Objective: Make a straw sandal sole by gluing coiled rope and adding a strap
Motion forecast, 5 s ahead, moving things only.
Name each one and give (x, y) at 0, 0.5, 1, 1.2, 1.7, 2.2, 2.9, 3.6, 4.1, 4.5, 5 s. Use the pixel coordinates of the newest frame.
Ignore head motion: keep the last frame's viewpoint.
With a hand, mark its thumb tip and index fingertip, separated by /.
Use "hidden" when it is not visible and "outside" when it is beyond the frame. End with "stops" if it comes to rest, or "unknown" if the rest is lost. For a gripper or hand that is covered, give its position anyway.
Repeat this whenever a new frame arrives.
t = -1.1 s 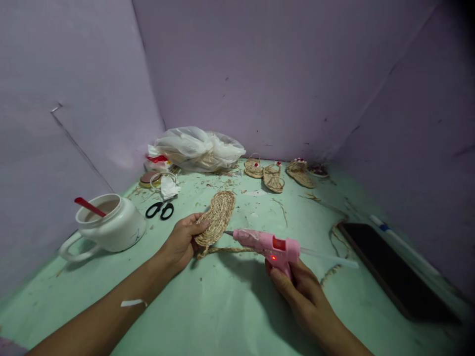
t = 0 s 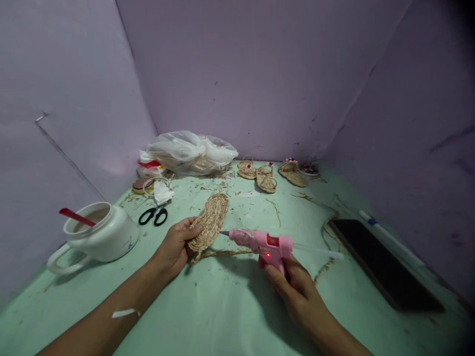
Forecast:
pink hot glue gun: (267, 244) (268, 243) (270, 242) (270, 241) (271, 240) (277, 234) (268, 192) stops
coiled straw sandal sole: (209, 222) (210, 221) (210, 223) (211, 223) (211, 224) (212, 226) (207, 227) (198, 218) (214, 236) (216, 246) (217, 246)
braided straw rope: (234, 252) (234, 252) (234, 252) (234, 252) (234, 252) (234, 252) (234, 252) (289, 262) (302, 258) (316, 261) (316, 261)
left hand: (205, 229)/(204, 220) (206, 229)/(203, 220) (207, 230)/(204, 221) (208, 231)/(203, 222) (208, 230)/(204, 221) (207, 232)/(203, 221) (202, 231)/(202, 225) (197, 225)/(191, 218) (211, 242)/(206, 233) (208, 251)/(208, 239) (208, 260)/(216, 248)
right hand: (265, 264)/(260, 271) (267, 262)/(260, 269) (266, 260)/(262, 269) (267, 260)/(263, 267) (268, 259)/(262, 259) (273, 251)/(274, 264) (270, 201)/(270, 201) (218, 263)/(217, 269) (236, 275)/(235, 279) (235, 286)/(233, 288) (231, 280)/(227, 282)

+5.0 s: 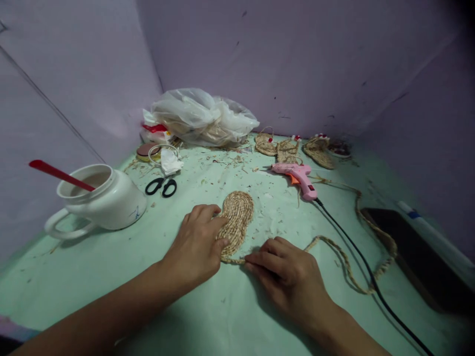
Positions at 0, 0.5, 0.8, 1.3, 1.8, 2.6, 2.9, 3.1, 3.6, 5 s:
coiled straw sandal sole: (234, 223) (235, 223) (233, 225) (233, 223) (234, 223) (234, 224) (234, 224) (236, 224) (236, 224) (224, 232)
braided straw rope: (336, 247) (335, 245) (334, 244) (335, 246) (337, 250) (337, 254) (338, 257) (337, 257) (340, 264) (401, 294)
left hand: (223, 238)/(232, 226) (229, 239)/(230, 245) (222, 262)/(228, 250) (230, 263)/(228, 249) (228, 260)/(229, 245) unknown
right hand: (251, 261)/(244, 262) (251, 258)/(253, 263) (243, 253)/(246, 258) (248, 248)/(250, 251) (254, 237)/(251, 237) (253, 237)/(252, 238) (251, 239)/(251, 242) (250, 237)/(252, 242) (255, 239)/(258, 240) (279, 223)/(279, 209)

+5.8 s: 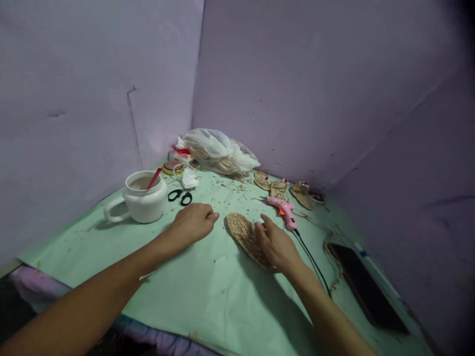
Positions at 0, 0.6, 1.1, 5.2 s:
left hand: (216, 214)/(211, 224) (236, 236)/(235, 246) (236, 228)/(235, 235) (239, 224)/(259, 222)
right hand: (257, 226)/(259, 217) (263, 242)/(254, 239) (260, 234)/(258, 239) (245, 267)/(252, 250)

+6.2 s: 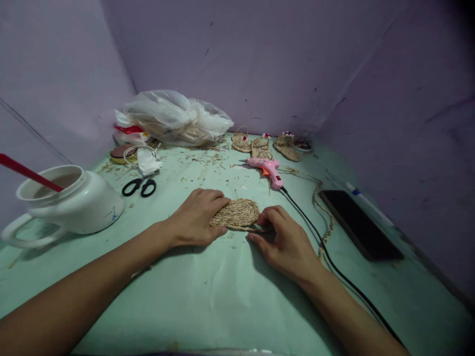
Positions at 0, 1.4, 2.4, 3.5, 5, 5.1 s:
pink hot glue gun: (267, 167) (275, 150) (282, 235) (279, 236) (287, 233) (287, 235)
braided straw rope: (321, 251) (282, 237) stops
left hand: (225, 230)/(232, 205) (222, 229)/(224, 208) (223, 231)/(224, 211) (223, 230)/(225, 213) (222, 228)/(223, 208) (222, 228)/(223, 209)
right hand: (253, 235)/(258, 226) (264, 166)/(268, 166) (288, 255)/(296, 269) (287, 256)/(294, 267) (294, 254)/(300, 267) (294, 254)/(298, 266)

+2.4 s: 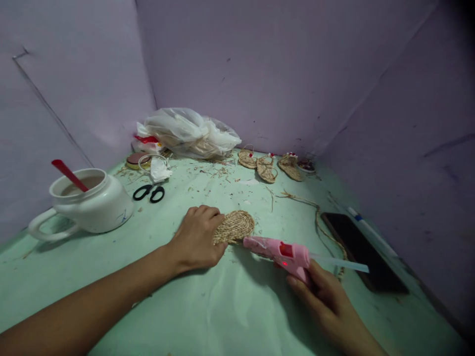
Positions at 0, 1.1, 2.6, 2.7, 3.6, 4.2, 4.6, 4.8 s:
pink hot glue gun: (282, 253) (280, 254) (287, 252) (286, 253) (292, 251) (294, 247) stops
right hand: (287, 275)/(295, 290) (286, 275)/(294, 289) (294, 274)/(300, 289) (294, 274)/(298, 288) (299, 271)/(306, 288) (301, 268)/(300, 276) (301, 269)/(304, 278) (299, 270)/(310, 285)

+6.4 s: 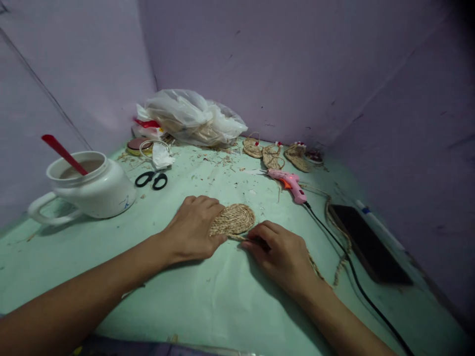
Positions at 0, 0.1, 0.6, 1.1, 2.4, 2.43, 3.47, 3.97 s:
braided straw rope: (319, 273) (317, 274) (321, 279) (339, 274) (304, 255) (305, 255) (304, 260) (304, 263)
left hand: (224, 236)/(225, 215) (224, 235)/(224, 216) (223, 237)/(227, 210) (218, 236)/(227, 203) (222, 230)/(228, 217) (223, 230)/(228, 217) (216, 232)/(218, 230) (219, 232)/(218, 233)
right hand: (243, 242)/(247, 242) (246, 237)/(247, 239) (248, 234)/(250, 235) (253, 232)/(255, 236) (231, 236)/(229, 235) (231, 236)/(228, 235) (228, 234)/(219, 230) (226, 232)/(221, 230)

